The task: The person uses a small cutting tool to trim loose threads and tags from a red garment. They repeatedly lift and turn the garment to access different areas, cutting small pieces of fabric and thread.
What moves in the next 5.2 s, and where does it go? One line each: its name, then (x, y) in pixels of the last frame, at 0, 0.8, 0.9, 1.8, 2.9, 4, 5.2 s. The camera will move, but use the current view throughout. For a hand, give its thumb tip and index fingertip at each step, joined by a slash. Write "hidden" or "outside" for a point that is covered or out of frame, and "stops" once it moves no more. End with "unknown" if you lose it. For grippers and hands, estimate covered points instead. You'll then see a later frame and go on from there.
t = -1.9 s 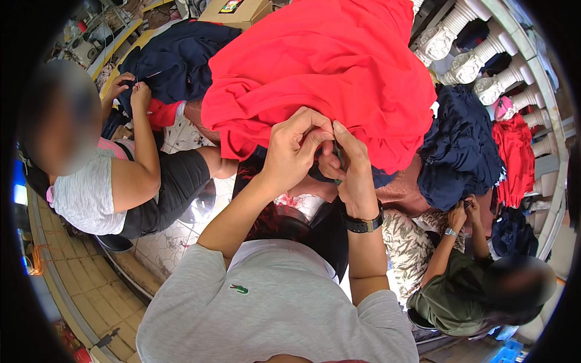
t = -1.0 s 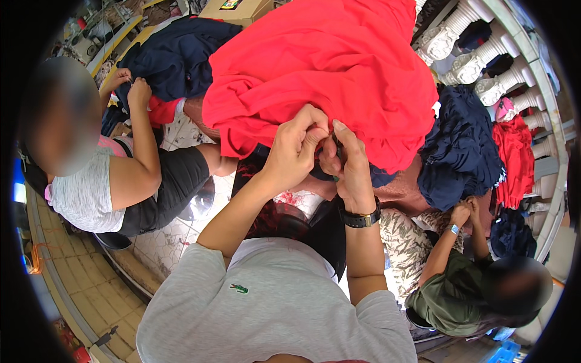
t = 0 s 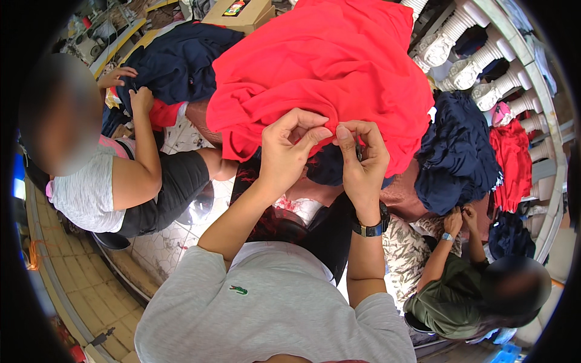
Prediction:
small black thread snips: (359, 151) (354, 147) (355, 145) (348, 135) (346, 135) (331, 142) (362, 117)
left hand: (326, 132)/(322, 120) (321, 122)/(321, 119) (327, 124)/(326, 113) (318, 116)/(322, 119) (321, 121)/(321, 123) (319, 112)/(317, 111) (334, 98)/(337, 102)
right hand: (340, 130)/(341, 128) (330, 139)/(352, 125) (336, 139)/(355, 123) (342, 136)/(347, 130) (343, 135)/(346, 132) (321, 130)/(334, 110) (355, 115)/(361, 112)

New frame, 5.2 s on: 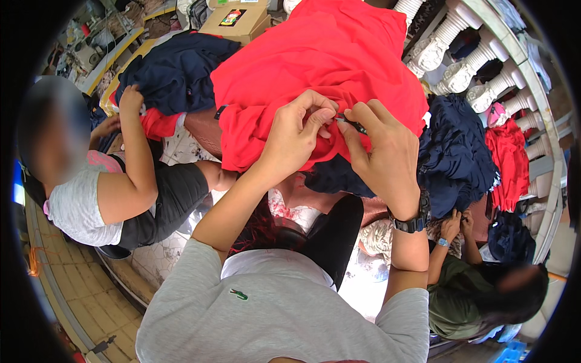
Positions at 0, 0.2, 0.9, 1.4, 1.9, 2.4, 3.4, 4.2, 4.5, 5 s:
small black thread snips: (357, 126) (354, 125) (363, 132) (352, 127) (355, 164) (350, 154) (374, 139) (377, 135) (386, 126) (385, 130)
left hand: (330, 108)/(333, 111) (333, 111)/(335, 113) (336, 108)/(339, 112) (337, 113)/(339, 116) (338, 108)/(340, 111) (342, 120)/(338, 125) (330, 117)/(330, 108) (322, 93)/(323, 86) (305, 58)/(304, 55) (337, 99)/(336, 97)
right hand: (350, 124)/(356, 121) (348, 123)/(353, 120) (351, 127)/(362, 123) (352, 127)/(356, 125) (368, 132)/(335, 154) (357, 121)/(338, 144) (351, 125)/(349, 115) (367, 113)/(359, 120) (375, 108)/(366, 105) (369, 114)/(362, 117)

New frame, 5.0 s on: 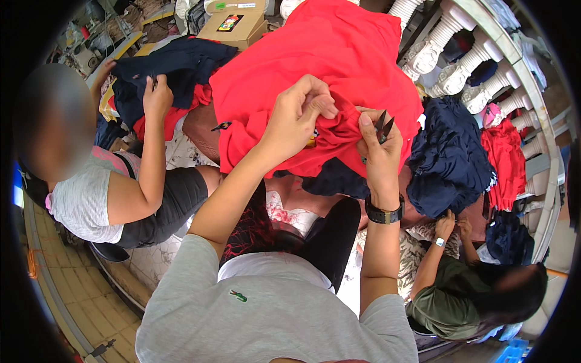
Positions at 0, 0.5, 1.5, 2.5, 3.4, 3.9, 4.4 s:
red T-shirt: (318, 105) (317, 103) (317, 101) (325, 107) (317, 97) (314, 89) (320, 86)
small black thread snips: (379, 132) (356, 149) (407, 95) (376, 129) (305, 123) (453, 69) hidden
left hand: (333, 103)/(332, 101) (298, 76)/(301, 67) (324, 101)/(323, 84) (341, 81)/(344, 76) (249, 131)/(241, 117) (224, 102)/(207, 83) (237, 54)/(240, 33)
right hand: (364, 117)/(358, 120) (325, 133)/(333, 123) (389, 83)/(401, 67) (363, 121)/(368, 116) (275, 120)/(289, 97) (437, 52)/(446, 48) (327, 28)/(325, 19)

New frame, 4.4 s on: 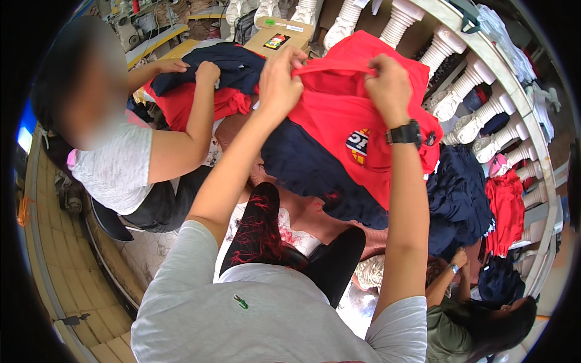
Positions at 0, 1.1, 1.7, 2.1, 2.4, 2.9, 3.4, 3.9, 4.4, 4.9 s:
red T-shirt: (359, 123) (378, 115) (429, 113) (367, 138) (356, 136) (363, 133) (364, 132) (357, 130) stops
small black thread snips: hidden (381, 163) (427, 139) (454, 124) (400, 218) (406, 207) (392, 186) (372, 206) (364, 182) (362, 187)
left hand: (293, 77)/(300, 59) outside unknown
right hand: (372, 73)/(372, 64) (371, 160)/(384, 146) (559, 108)/(558, 111) (445, 114)/(449, 113) (388, 205)/(395, 201) (393, 191)/(406, 187) (380, 161)/(393, 162) (370, 193)/(373, 186) (349, 171)/(368, 163) (347, 177)/(364, 169)

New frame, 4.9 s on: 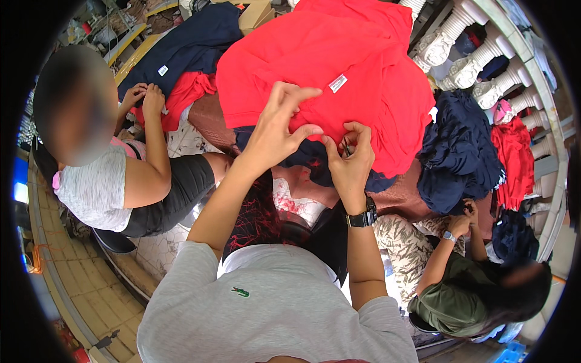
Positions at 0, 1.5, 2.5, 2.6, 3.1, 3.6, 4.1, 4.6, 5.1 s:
small black thread snips: (347, 149) (313, 137) (338, 153) (330, 158) (365, 129) (343, 138) (326, 128) (311, 141) (309, 140)
left hand: (309, 115)/(307, 98) (298, 123)/(298, 121) (299, 116)/(290, 112) (298, 117)/(293, 109) (284, 115)/(284, 105) (296, 112)/(297, 100) (306, 118)/(302, 110) (296, 116)/(295, 115) (282, 110)/(283, 113)
right hand: (327, 140)/(346, 128) (313, 114)/(307, 142) (322, 139)/(326, 137) (317, 149)/(323, 145) (345, 112)/(341, 119) (313, 121)/(323, 110) (308, 114)/(317, 112) (316, 115)/(301, 146) (315, 121)/(311, 151)

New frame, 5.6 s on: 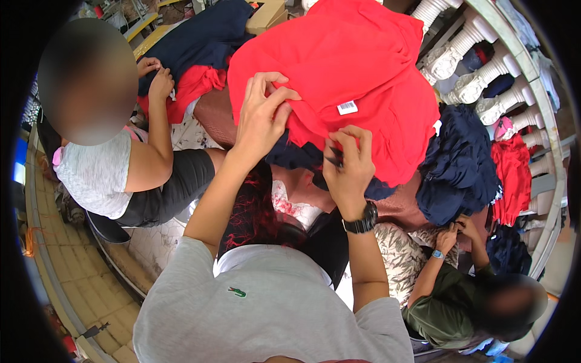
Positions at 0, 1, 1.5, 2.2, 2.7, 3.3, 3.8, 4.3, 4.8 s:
red T-shirt: (334, 89) (335, 91) (334, 93) (336, 92) (333, 90) (332, 90) (335, 94) (332, 93) (352, 105)
small black thread snips: (337, 158) (372, 143) (366, 140) (341, 156) (332, 151) (334, 144) (406, 130) (380, 91) (470, 128)
left hand: (288, 104)/(293, 96) (337, 107)/(339, 99) (321, 112)/(320, 114) (317, 113)/(316, 118) (319, 121)/(316, 125) (289, 105)/(290, 84) (290, 78)/(289, 68) (273, 186)/(274, 183) (252, 99)/(259, 88)
right hand: (331, 145)/(340, 134) (355, 131)/(363, 132) (353, 131)/(362, 125) (326, 136)/(318, 144) (337, 127)/(320, 149) (321, 141)/(336, 125) (371, 102)/(390, 89) (360, 84)/(363, 77) (454, 106)/(457, 101)

